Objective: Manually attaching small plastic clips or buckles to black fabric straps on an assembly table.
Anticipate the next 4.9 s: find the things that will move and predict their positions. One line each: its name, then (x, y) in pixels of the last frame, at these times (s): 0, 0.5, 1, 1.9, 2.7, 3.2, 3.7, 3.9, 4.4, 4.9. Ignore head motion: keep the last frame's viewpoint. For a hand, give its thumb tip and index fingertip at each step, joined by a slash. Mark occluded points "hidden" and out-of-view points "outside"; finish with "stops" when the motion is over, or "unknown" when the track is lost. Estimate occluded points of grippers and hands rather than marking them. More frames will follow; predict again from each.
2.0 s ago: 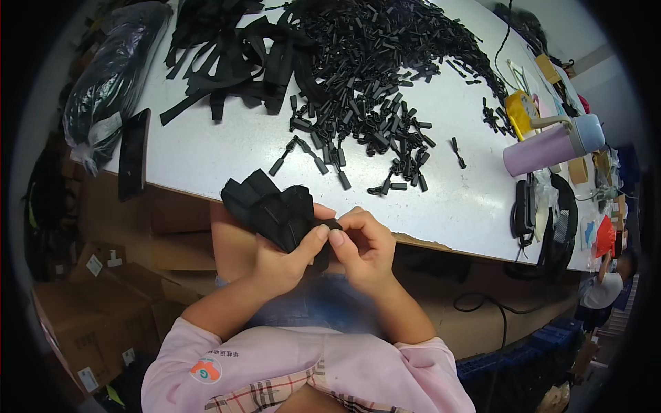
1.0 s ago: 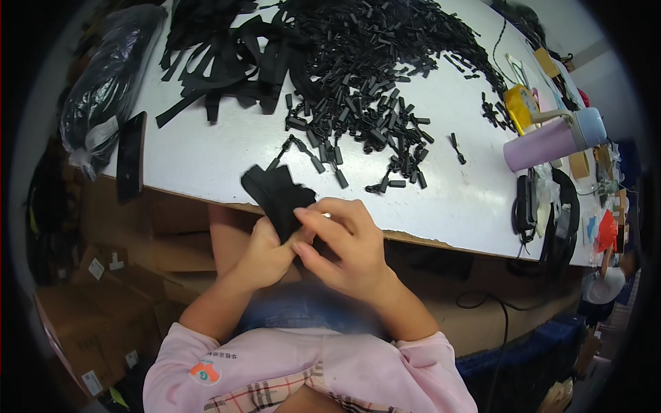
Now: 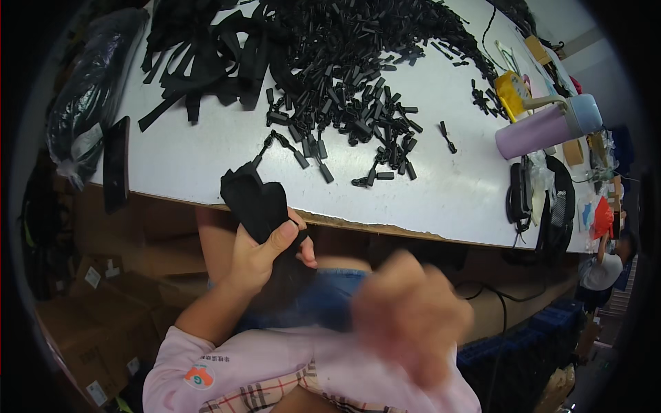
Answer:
bundle of black fabric straps: (258, 209) (258, 208) (258, 204) (273, 201) (260, 210) (266, 206) (266, 202) (262, 210) (286, 199) (256, 238)
black zipper slider with pull tab: hidden hidden (400, 151) (332, 188) (321, 206) (325, 219) (326, 221) hidden hidden hidden
left hand: (294, 224)/(297, 221) (288, 215)/(293, 227) (296, 219)/(297, 215) (319, 224)/(318, 216) (311, 230)/(311, 209) (311, 226)/(314, 209) (306, 227)/(311, 221) (309, 230)/(309, 227) (312, 244)/(316, 226) (315, 238)/(315, 233)
right hand: (372, 307)/(369, 308) outside (384, 153)/(390, 149) (342, 218)/(340, 207) (324, 229)/(327, 223) (322, 230)/(324, 230) (321, 239)/(325, 230) (314, 242)/(320, 232) (304, 243)/(309, 228) (324, 238)/(322, 237)

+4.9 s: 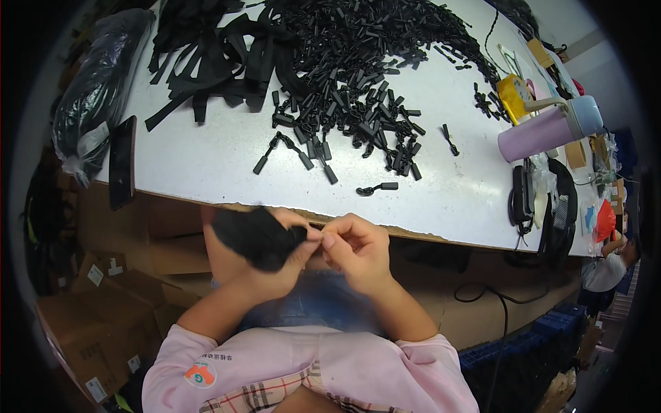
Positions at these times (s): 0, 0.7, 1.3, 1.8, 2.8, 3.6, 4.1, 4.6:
bundle of black fabric straps: (258, 237) (282, 206) (271, 206) (266, 208) (267, 207) (280, 204) (267, 211) (262, 245)
black zipper slider with pull tab: (378, 188) (343, 186) (327, 196) (324, 217) (320, 220) hidden hidden hidden
left hand: (315, 237)/(316, 232) (319, 232)/(322, 226) (318, 230)/(320, 219) (310, 229)/(312, 214) (311, 227)/(314, 221) (298, 231)/(305, 237) (308, 231)/(312, 231) (326, 250)/(327, 242)
right hand: (325, 237)/(322, 236) (357, 212)/(354, 202) (330, 233)/(328, 220) (331, 230)/(332, 225) (324, 238)/(330, 230) (317, 236)/(317, 223) (321, 235)/(325, 228) (328, 243)/(325, 238)

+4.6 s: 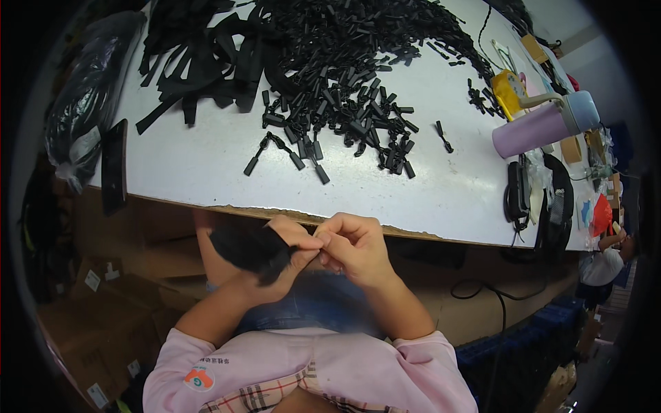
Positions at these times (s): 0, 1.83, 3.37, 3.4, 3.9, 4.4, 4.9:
bundle of black fabric straps: (253, 249) (274, 203) (259, 203) (258, 203) (261, 202) (278, 198) (258, 211)
black zipper slider with pull tab: hidden (327, 192) (320, 215) (320, 215) (322, 223) hidden hidden
left hand: (317, 251)/(319, 243) (319, 227)/(320, 219) (311, 221)/(313, 207) (311, 221)/(313, 207) (310, 223)/(312, 219) (304, 230)/(306, 226) (309, 236)/(307, 222)
right hand: (319, 244)/(316, 240) (335, 227)/(332, 215) (324, 223)/(321, 223) (321, 226)/(318, 225) (322, 227)/(326, 220) (299, 237)/(310, 222) (316, 234)/(316, 235)

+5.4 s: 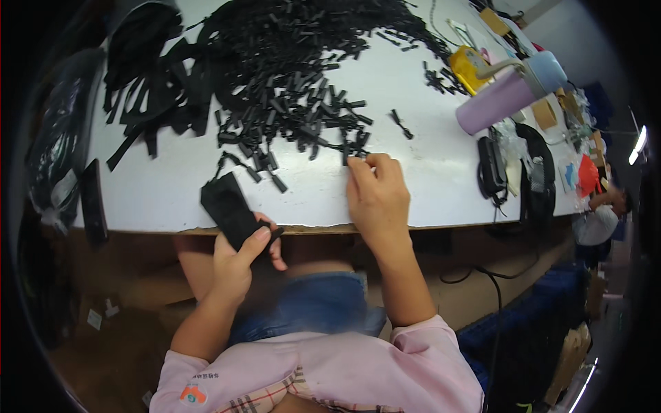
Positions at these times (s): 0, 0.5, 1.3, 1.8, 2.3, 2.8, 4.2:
black zipper slider with pull tab: hidden hidden (282, 213) (286, 223) (285, 220) (283, 236) hidden
left hand: (265, 229)/(273, 225) (266, 233)/(268, 227) (282, 239)/(281, 228) (278, 244)/(281, 229) (278, 239)/(279, 221) (274, 240)/(275, 237) (257, 229)/(265, 223)
right hand: (361, 173)/(361, 162) (357, 172)/(361, 172) (297, 236)/(291, 228) (296, 242)/(296, 239) (290, 243)/(290, 241) (283, 244)/(288, 240) (291, 197)/(290, 184)

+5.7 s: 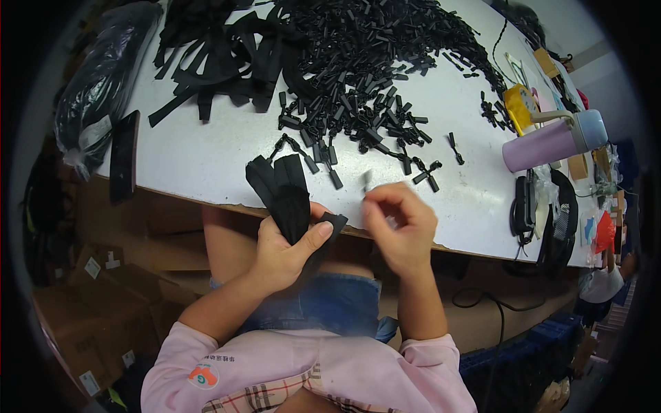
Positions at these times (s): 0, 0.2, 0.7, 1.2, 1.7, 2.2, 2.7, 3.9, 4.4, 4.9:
bundle of black fabric straps: (284, 197) (287, 200) (287, 201) (274, 203) (281, 201) (276, 202) (278, 199) (263, 242) (256, 190) (279, 196)
black zipper slider with pull tab: (367, 186) (338, 208) (326, 212) (335, 216) (339, 228) (338, 221) (338, 228) hidden hidden hidden
left hand: (326, 228)/(326, 218) (335, 231)/(333, 219) (325, 232)/(322, 227) (326, 227)/(323, 209) (326, 236)/(332, 224) (328, 231)/(329, 214) (322, 233)/(325, 227) (324, 247)/(322, 239) (285, 205)/(296, 201) (315, 220)/(318, 213)
right hand: (370, 204)/(373, 195) (351, 228)/(350, 219) (348, 233)/(339, 221) (336, 229)/(338, 223) (340, 236)/(344, 235) (337, 233)/(337, 231) (337, 238)/(344, 228) (328, 230)/(322, 234) (380, 184)/(373, 173) (388, 194)/(391, 183)

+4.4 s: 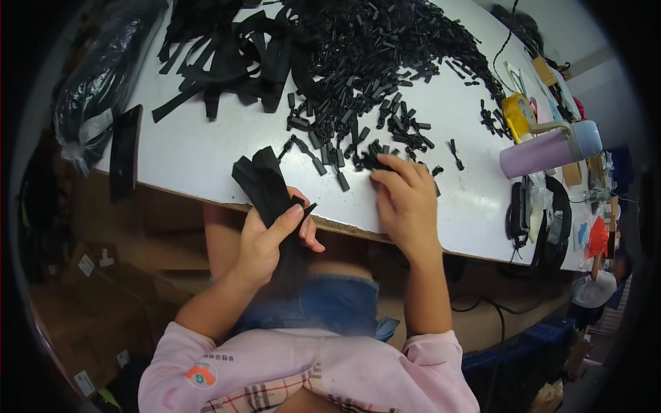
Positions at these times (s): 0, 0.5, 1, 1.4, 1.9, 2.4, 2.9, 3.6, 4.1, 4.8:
bundle of black fabric straps: (266, 190) (290, 196) (295, 197) (299, 199) (302, 205) (300, 202) (287, 203) (289, 200) (287, 201) (278, 215)
black zipper slider with pull tab: hidden hidden (391, 194) (386, 198) (350, 215) (344, 208) (350, 220) (346, 228) (343, 227) (345, 241)
left hand: (296, 206)/(306, 202) (326, 221)/(328, 214) (330, 223)/(332, 216) (338, 227)/(337, 217) (342, 235)/(339, 227) (336, 236)/(335, 230) (338, 235)/(337, 217) (337, 237)/(340, 222) (336, 245)/(338, 230) (335, 243)/(337, 234)
right hand: (387, 188)/(381, 176) (395, 198)/(398, 186) (393, 205)/(396, 197) (389, 213)/(393, 202) (360, 236)/(366, 215) (353, 233)/(359, 209) (351, 237)/(362, 222) (345, 238)/(345, 235) (348, 242)/(344, 241) (345, 250)/(352, 242)

